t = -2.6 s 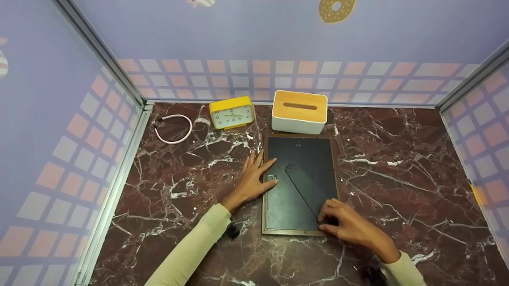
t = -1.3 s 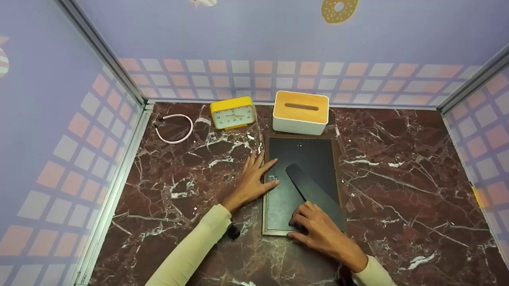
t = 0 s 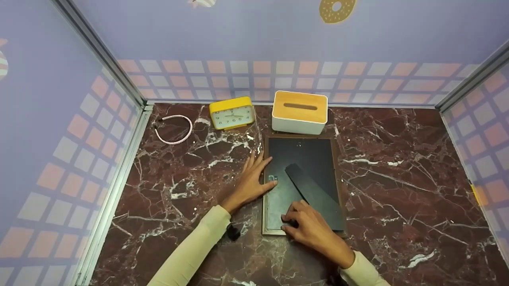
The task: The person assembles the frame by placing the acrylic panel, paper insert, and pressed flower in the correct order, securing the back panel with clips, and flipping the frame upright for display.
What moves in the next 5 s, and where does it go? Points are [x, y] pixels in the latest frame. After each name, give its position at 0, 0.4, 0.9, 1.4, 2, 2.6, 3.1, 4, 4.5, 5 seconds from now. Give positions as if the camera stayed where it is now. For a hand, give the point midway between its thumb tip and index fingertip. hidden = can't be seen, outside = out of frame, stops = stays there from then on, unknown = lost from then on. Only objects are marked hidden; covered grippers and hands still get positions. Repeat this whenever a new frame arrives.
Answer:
right hand: [280, 221] [277, 218] [269, 209] [317, 188] [336, 198] [334, 199] [336, 204] [335, 191] [332, 172] [332, 172]

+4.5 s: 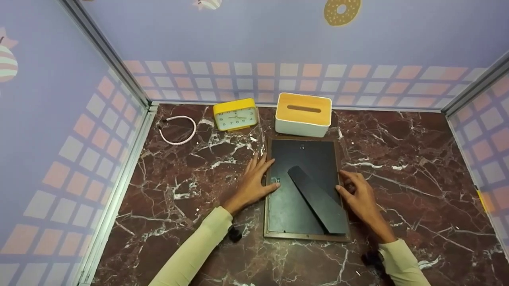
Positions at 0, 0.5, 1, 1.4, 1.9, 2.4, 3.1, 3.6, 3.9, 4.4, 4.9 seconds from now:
right hand: [335, 175] [335, 175] [334, 175] [335, 174] [332, 155] [323, 145] [319, 143] stops

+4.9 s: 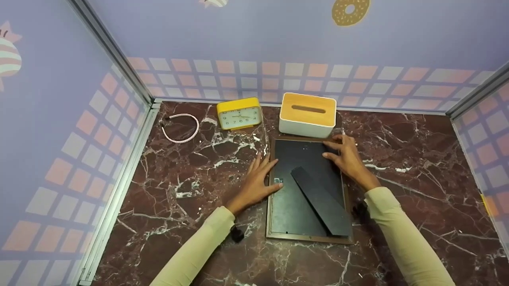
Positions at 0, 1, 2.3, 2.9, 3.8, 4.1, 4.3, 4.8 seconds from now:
right hand: [320, 145] [333, 146] [335, 150] stops

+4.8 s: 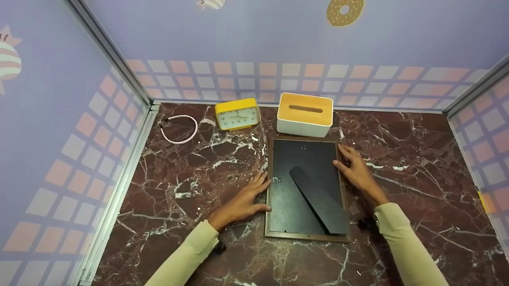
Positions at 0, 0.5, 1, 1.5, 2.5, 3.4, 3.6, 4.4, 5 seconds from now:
brown wooden picture frame: [306, 188] [306, 188] [306, 188] [306, 188] [306, 188] [306, 188] [306, 188] [307, 177] [303, 161]
left hand: [269, 190] [269, 190] [271, 190] [270, 190] [265, 164] [268, 161] [267, 162] [267, 151] [263, 144]
right hand: [333, 150] [333, 149] [334, 150] [333, 150] [319, 180] [307, 189] [309, 187] [312, 182] [310, 170]

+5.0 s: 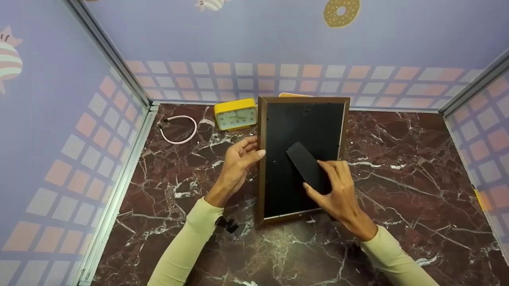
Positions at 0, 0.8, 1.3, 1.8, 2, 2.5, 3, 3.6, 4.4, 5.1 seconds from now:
brown wooden picture frame: [301, 160] [292, 136] [300, 138] [301, 143] [301, 144] [302, 148] stops
left hand: [262, 143] [259, 152] [275, 168] [288, 179] [290, 180] [296, 184] [292, 180] [280, 145] [295, 122] [307, 110]
right hand: [309, 169] [304, 159] [305, 161] [312, 165] [315, 167] [319, 168] [324, 171] [344, 173] [334, 179] [329, 173]

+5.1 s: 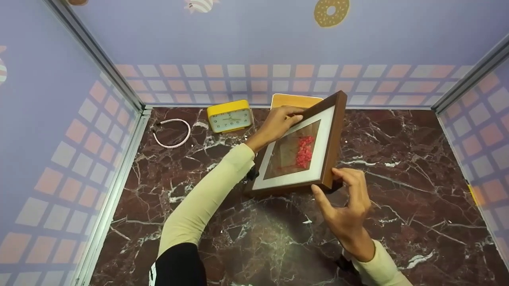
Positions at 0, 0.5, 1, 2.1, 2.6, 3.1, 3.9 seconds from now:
brown wooden picture frame: [296, 149] [295, 150] [295, 153] [298, 158] [299, 163] [300, 167] [294, 169]
left hand: [301, 110] [298, 111] [289, 113] [272, 123] [259, 133] [251, 149] [244, 166]
right hand: [322, 174] [323, 174] [339, 171] [341, 179] [353, 163] [354, 153] [344, 137]

